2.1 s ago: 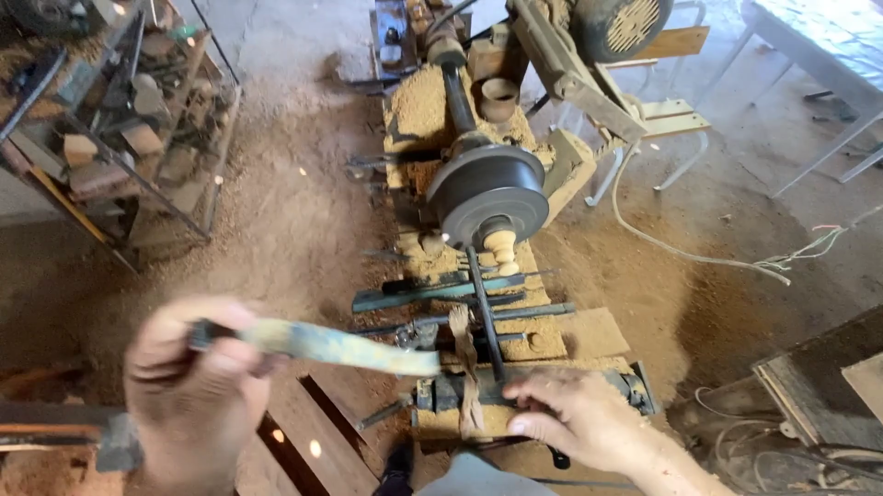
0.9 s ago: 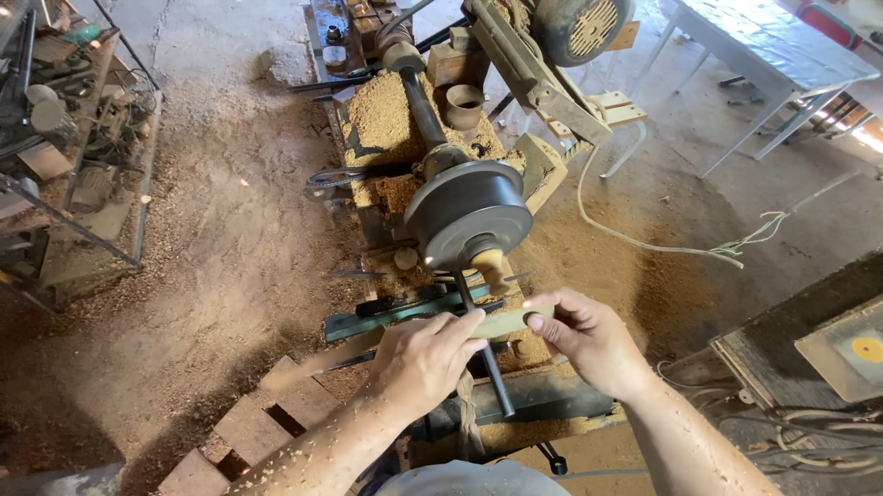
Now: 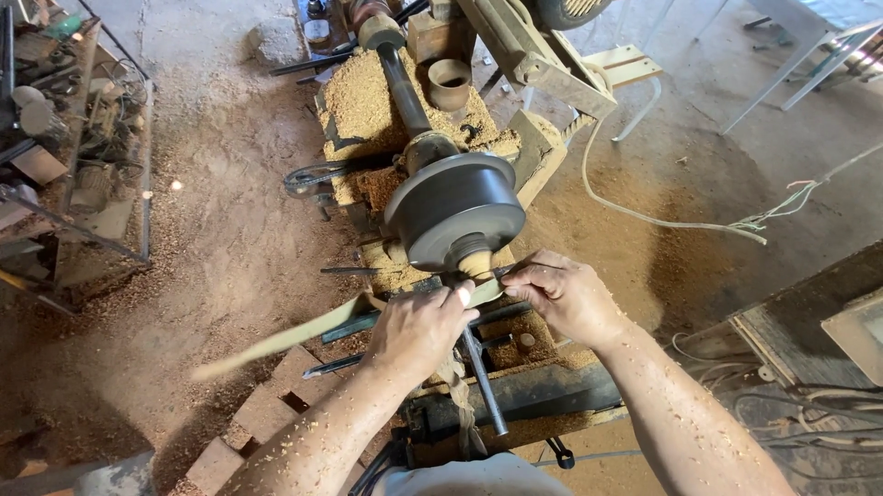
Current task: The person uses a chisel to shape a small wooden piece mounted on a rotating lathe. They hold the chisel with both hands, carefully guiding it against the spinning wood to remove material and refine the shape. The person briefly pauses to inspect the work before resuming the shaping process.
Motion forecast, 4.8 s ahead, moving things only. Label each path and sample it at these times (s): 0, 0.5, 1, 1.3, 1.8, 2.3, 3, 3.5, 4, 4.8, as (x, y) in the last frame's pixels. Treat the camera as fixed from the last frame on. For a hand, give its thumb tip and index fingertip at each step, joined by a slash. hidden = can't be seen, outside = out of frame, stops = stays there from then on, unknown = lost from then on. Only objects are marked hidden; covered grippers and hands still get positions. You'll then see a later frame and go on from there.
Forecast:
long sandpaper strip: (338, 316) (334, 303) (345, 296) (345, 298) (346, 286) (359, 300) (366, 312) (355, 331) (373, 294) (362, 301)

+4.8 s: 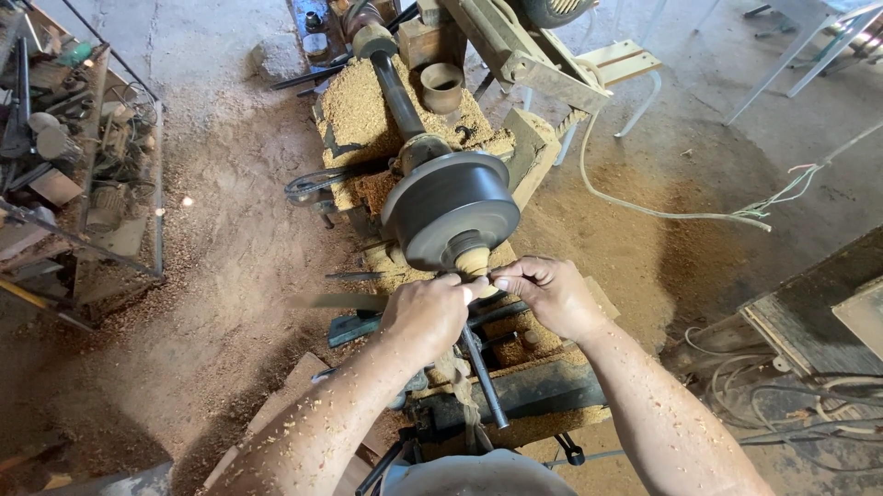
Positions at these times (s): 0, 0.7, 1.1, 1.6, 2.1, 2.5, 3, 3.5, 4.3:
long sandpaper strip: (359, 300) (366, 310) (368, 310) (358, 308) (362, 307) (359, 314) (364, 313) (363, 315) (357, 324)
left hand: (464, 304)/(469, 303) (463, 315)/(482, 289) (460, 314)/(485, 289) (461, 314)/(482, 297) (457, 315)/(482, 291) (451, 321)/(478, 302) (452, 318)/(476, 299) (452, 316)/(474, 300) (455, 324)/(462, 300)
right hand: (492, 284)/(493, 282) (492, 284)/(494, 284) (497, 291)/(496, 288) (488, 278)/(500, 285) (482, 274)/(503, 298) (494, 290)/(512, 306) (491, 298)/(510, 307) (490, 299)/(508, 306) (481, 303)/(518, 313)

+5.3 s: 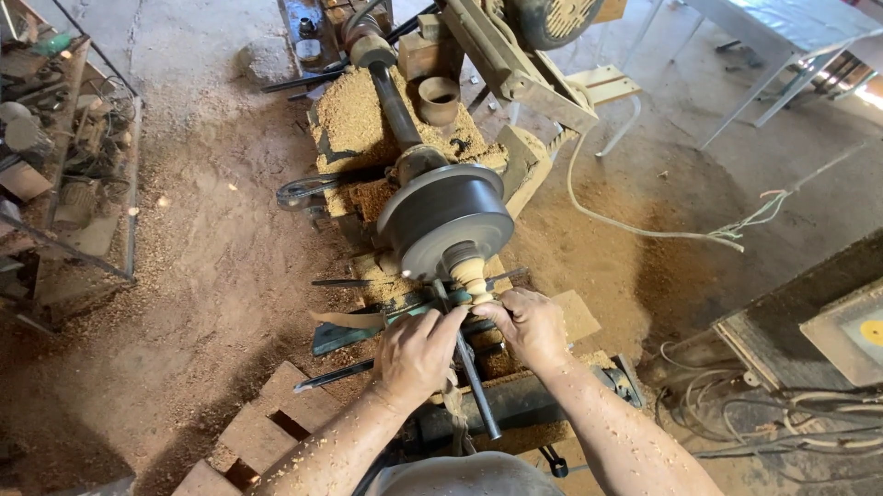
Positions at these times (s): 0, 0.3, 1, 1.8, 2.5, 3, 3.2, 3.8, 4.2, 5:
right hand: (478, 312)/(513, 322) (478, 311)/(515, 321) (487, 283)/(512, 310) (487, 301)/(509, 314) (486, 303)/(508, 317) (484, 287)/(509, 311) (483, 281)/(503, 313) (485, 293)/(505, 316) stops

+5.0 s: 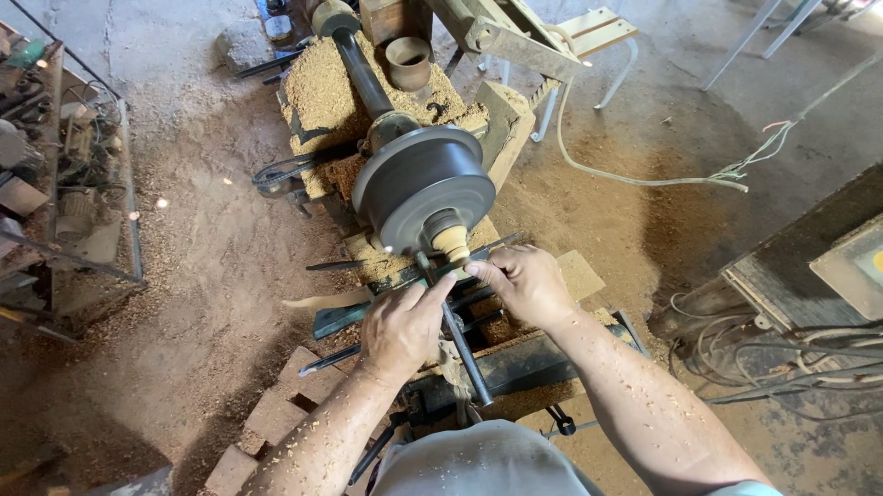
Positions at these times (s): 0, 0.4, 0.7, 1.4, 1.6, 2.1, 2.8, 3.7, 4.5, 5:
long sandpaper strip: (345, 298) (327, 307) (319, 298) (328, 279) (330, 267) (335, 274) (332, 321) (339, 347) (341, 355) (340, 354)
left hand: (434, 300)/(451, 277) (430, 295)/(448, 270) (425, 290)/(446, 264) (429, 289)/(450, 264) (436, 273)/(442, 263) (429, 286)/(449, 268) (427, 288)/(444, 260) (428, 279)/(440, 258) stops
right hand: (467, 265)/(498, 287) (460, 253)/(492, 278) (454, 248)/(492, 269) (464, 252)/(489, 278) (467, 252)/(497, 273) (464, 251)/(489, 272) (457, 243)/(477, 270) (463, 239)/(472, 271) stops

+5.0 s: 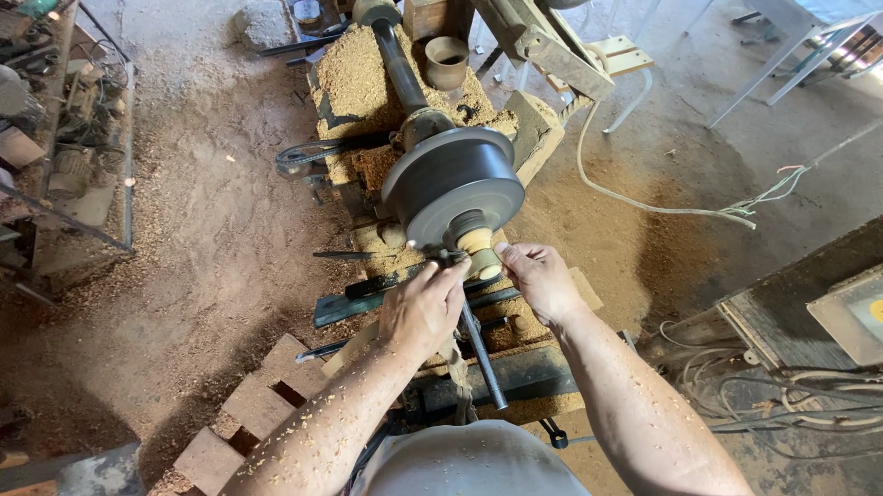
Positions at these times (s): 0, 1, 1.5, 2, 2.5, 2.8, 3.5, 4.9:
long sandpaper strip: (359, 344) (368, 298) (373, 282) (367, 276) (369, 275) (368, 274) stops
left hand: (455, 281)/(467, 262) (468, 298)/(491, 276) (456, 294)/(488, 273) (460, 280)/(485, 262) (467, 273)/(473, 280) (464, 274)/(477, 279) (475, 275)/(471, 280) (449, 270)/(474, 272)
right hand: (499, 243)/(502, 273) (502, 286)/(494, 266) (505, 273)/(505, 269) (497, 259)/(499, 260) (498, 257)/(498, 260) (504, 248)/(519, 255) (494, 252)/(516, 276) (494, 253)/(511, 273)

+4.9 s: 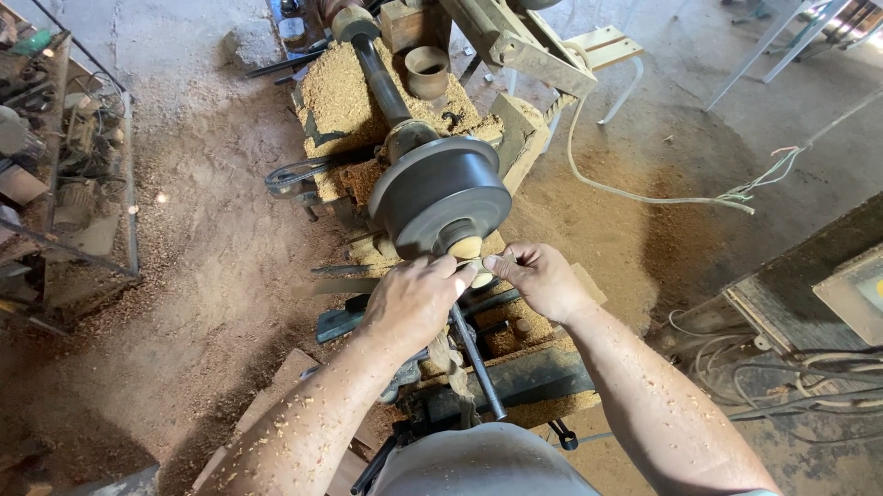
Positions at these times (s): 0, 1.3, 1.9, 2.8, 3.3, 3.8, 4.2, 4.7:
long sandpaper strip: (356, 285) (362, 322) (360, 320) (357, 317) stops
left hand: (438, 282)/(464, 282) (446, 307)/(470, 279) (449, 301)/(470, 281) (445, 303)/(468, 292) (447, 300)/(472, 284) (454, 304)/(474, 287) (459, 309)/(479, 296) (449, 300)/(469, 288)
right hand: (481, 262)/(499, 281) (484, 260)/(499, 279) (484, 264)/(499, 285) (485, 285)/(503, 290) stops

